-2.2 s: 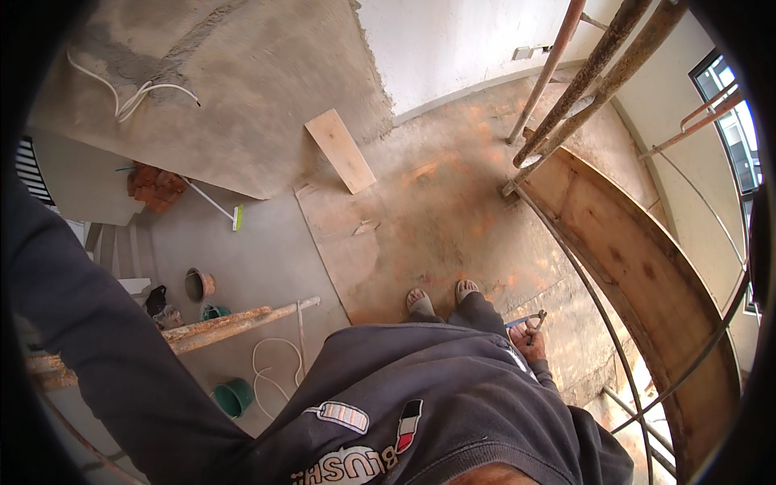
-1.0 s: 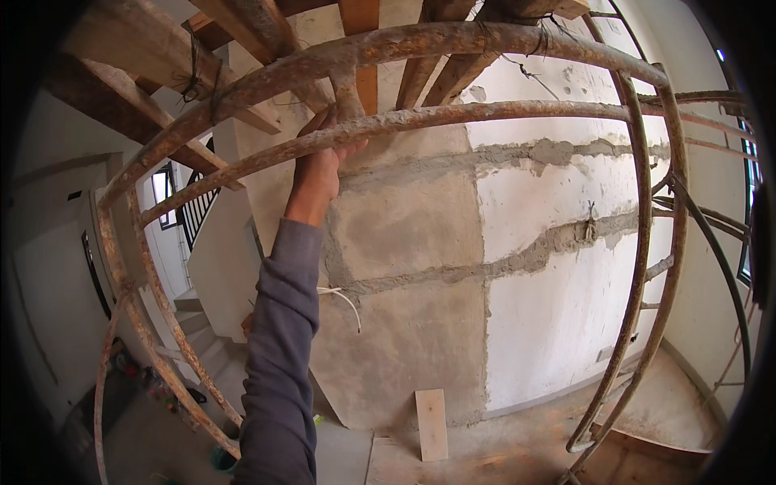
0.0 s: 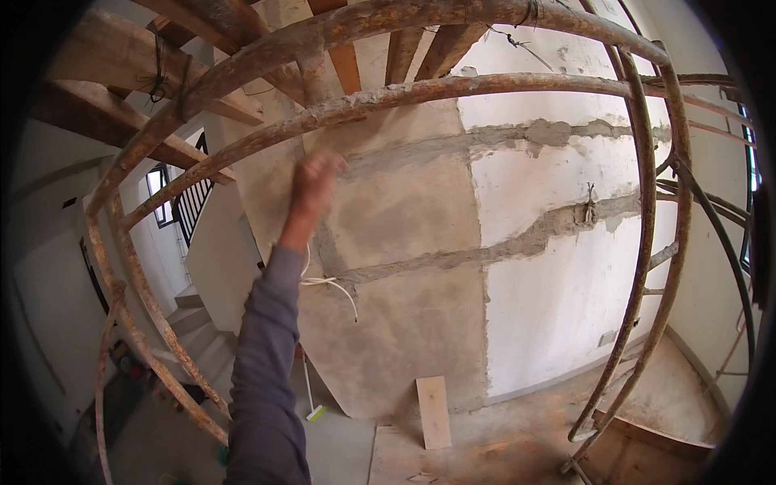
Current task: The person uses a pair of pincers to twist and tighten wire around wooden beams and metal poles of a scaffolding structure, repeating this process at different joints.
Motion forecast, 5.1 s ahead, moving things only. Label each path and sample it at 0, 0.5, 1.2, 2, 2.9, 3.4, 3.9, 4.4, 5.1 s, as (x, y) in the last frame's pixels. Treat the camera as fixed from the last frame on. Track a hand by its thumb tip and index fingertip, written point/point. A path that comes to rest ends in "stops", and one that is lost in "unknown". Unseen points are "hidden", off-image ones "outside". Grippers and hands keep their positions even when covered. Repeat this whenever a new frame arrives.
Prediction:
pincers with dark and orange handles: hidden hidden hidden hidden (457, 446) (445, 466) (431, 476) (366, 480) hidden
left hand: (337, 169)/(342, 174) (260, 133)/(277, 116) (252, 126)/(260, 122) (421, 462)/(421, 456) (453, 466)/(458, 461) (458, 471)/(462, 465) (454, 481)/(458, 475) outside outside
right hand: outside outside outside outside (481, 477)/(475, 458) outside/(466, 476) outside/(488, 472) (639, 125)/(614, 73) (487, 16)/outside

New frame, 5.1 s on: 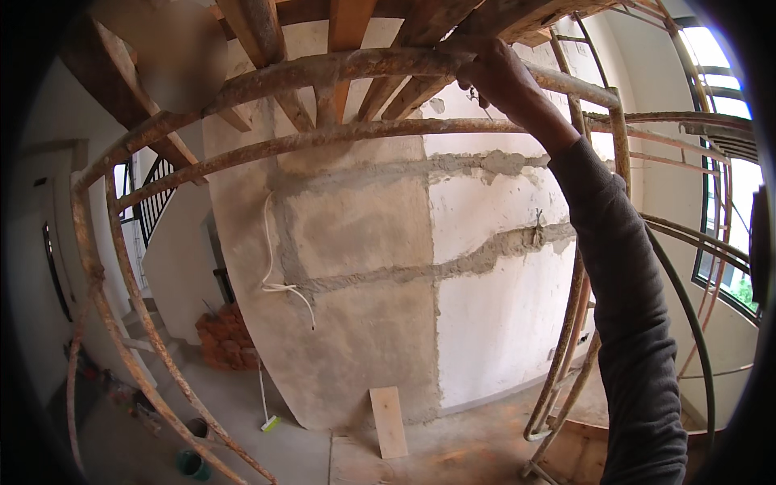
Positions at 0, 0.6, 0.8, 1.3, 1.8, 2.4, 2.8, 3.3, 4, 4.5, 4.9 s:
left hand: (356, 483)/(354, 483) (354, 482)/(352, 482) (354, 482)/(351, 482) (353, 483)/(350, 483) (353, 483)/(350, 483) (352, 482)/(349, 482) outside/(347, 484) outside unknown
right hand: (465, 70)/(448, 51) (468, 55)/(455, 46) (457, 54)/(451, 46) (451, 42)/(457, 37) (461, 48)/(465, 40) (466, 37)/(470, 36) (470, 43)/(460, 41) (595, 241)/(595, 246) (546, 352)/(539, 344) (497, 93)/(490, 95) (485, 101)/(472, 92)

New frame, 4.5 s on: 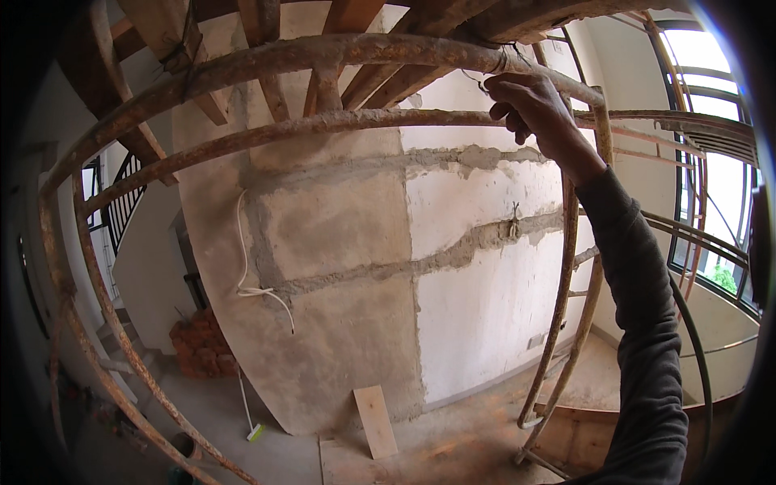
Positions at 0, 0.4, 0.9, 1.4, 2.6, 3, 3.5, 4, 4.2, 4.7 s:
pincers with dark and orange handles: hidden hidden hidden hidden hidden (407, 429) (481, 341) (527, 176) (539, 142) (540, 98)
thin piece of tie wire: (478, 80) (467, 83) (450, 74) (469, 67) stops
right hand: (498, 88)/(487, 90) (482, 95)/(467, 87) (454, 90)/(445, 79) (521, 56)/(520, 57) (438, 449)/(430, 441) (431, 465)/(426, 454) (530, 386)/(511, 378) (573, 236)/(547, 230) (588, 195)/(561, 191) (595, 132)/(573, 132)

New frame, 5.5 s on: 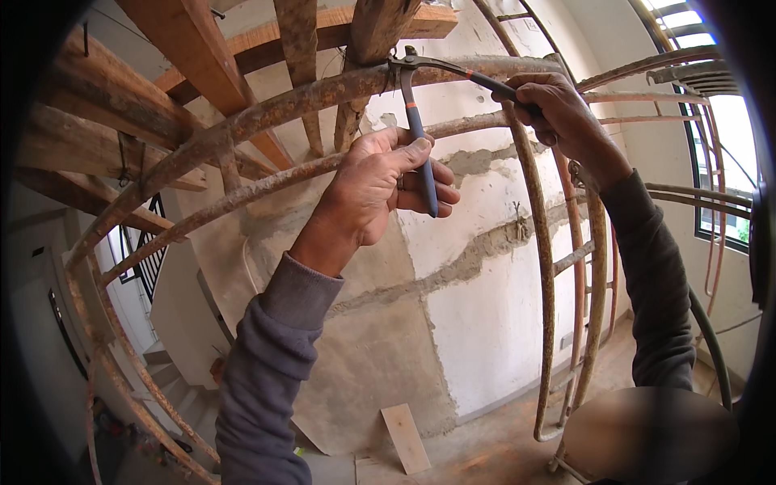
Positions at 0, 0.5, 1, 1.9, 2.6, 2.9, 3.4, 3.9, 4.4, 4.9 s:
pincers with dark and orange handles: (439, 95) (460, 110) (466, 126) (490, 121) (479, 85) (473, 84) (468, 81) (469, 83) (470, 68) (462, 67)
thin piece of tie wire: (389, 75) (389, 75) (389, 75) (389, 69) (383, 58) (382, 57) (386, 57) (387, 57) (395, 56) (399, 57)
left hand: (426, 137)/(433, 149) (462, 141)/(463, 148) (494, 160)/(489, 156) (416, 82)/(403, 81) (404, 61)/(400, 67) (397, 61)/(398, 69) (397, 62)/(402, 72) (400, 62)/(406, 74) (411, 70)/(415, 75) (415, 74)/(411, 74)
right hand: (523, 89)/(504, 99) (523, 135)/(500, 136) (466, 226)/(469, 176) (509, 180)/(486, 147) (520, 124)/(500, 101) (515, 126)/(494, 101) (507, 114)/(493, 105) (504, 123)/(496, 117) (515, 89)/(494, 79) (493, 90)/(487, 94)

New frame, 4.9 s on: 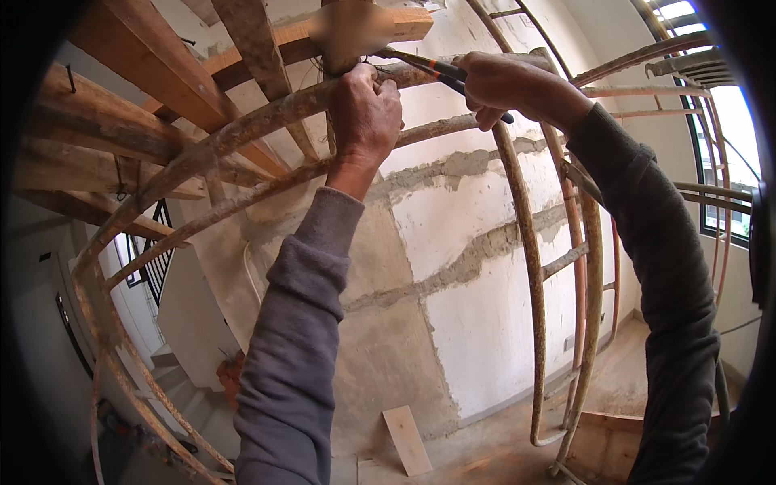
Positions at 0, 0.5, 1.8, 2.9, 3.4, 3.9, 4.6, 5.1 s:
pincers with dark and orange handles: (434, 69) (431, 82) (423, 90) (535, 318) (509, 462) (540, 477) (521, 484) outside
thin piece of tie wire: (373, 64) (378, 75) hidden (352, 90) (357, 74) (359, 83) (360, 119) (339, 234)
left hand: (388, 80)/(386, 81) (389, 84)/(386, 78) (465, 80)/(463, 103) (505, 275)/(491, 278) (360, 79)/(350, 103) (359, 84)/(360, 98) (346, 128)/(341, 145) (393, 292)/(382, 298)
right hand: (467, 91)/(462, 95) (461, 105)/(469, 109) (435, 141)/(437, 141) (534, 364)/(521, 344) outside/(501, 478) outside outside outside

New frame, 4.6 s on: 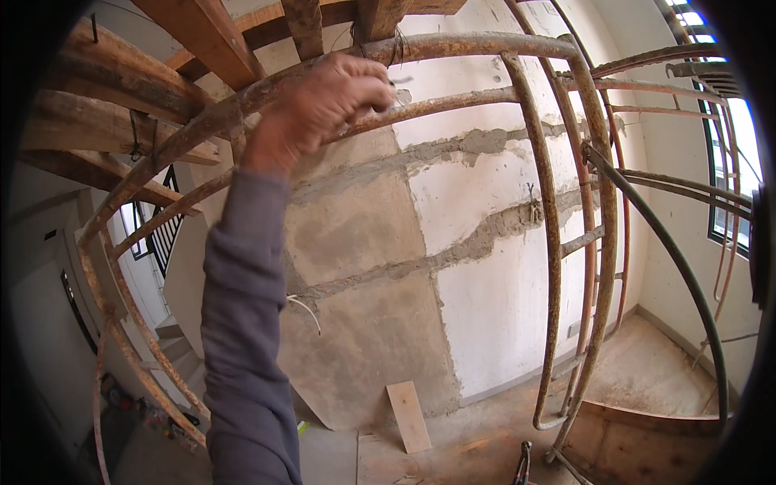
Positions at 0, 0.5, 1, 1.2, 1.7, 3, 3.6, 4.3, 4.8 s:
pincers with dark and orange handles: (523, 466) (519, 469) (534, 482) (528, 484) (531, 395) (530, 435) (521, 441) (522, 357) (482, 135)
thin piece of tie wire: (398, 80) (377, 190) (449, 459) (448, 477) hidden (469, 461) stops
left hand: (379, 89)/(373, 106) (418, 257)/(407, 262) (438, 466)/(434, 463) (445, 473)/(439, 472) (349, 289)/(350, 275) (345, 114)/(364, 94) (362, 91)/(363, 95) (363, 86)/(373, 84) (357, 106)/(352, 99)
right hand: outside outside outside outside (533, 438)/(519, 409) (531, 472)/(515, 447) (523, 471)/(508, 449) (518, 418)/(492, 368) (496, 172)/(464, 167)

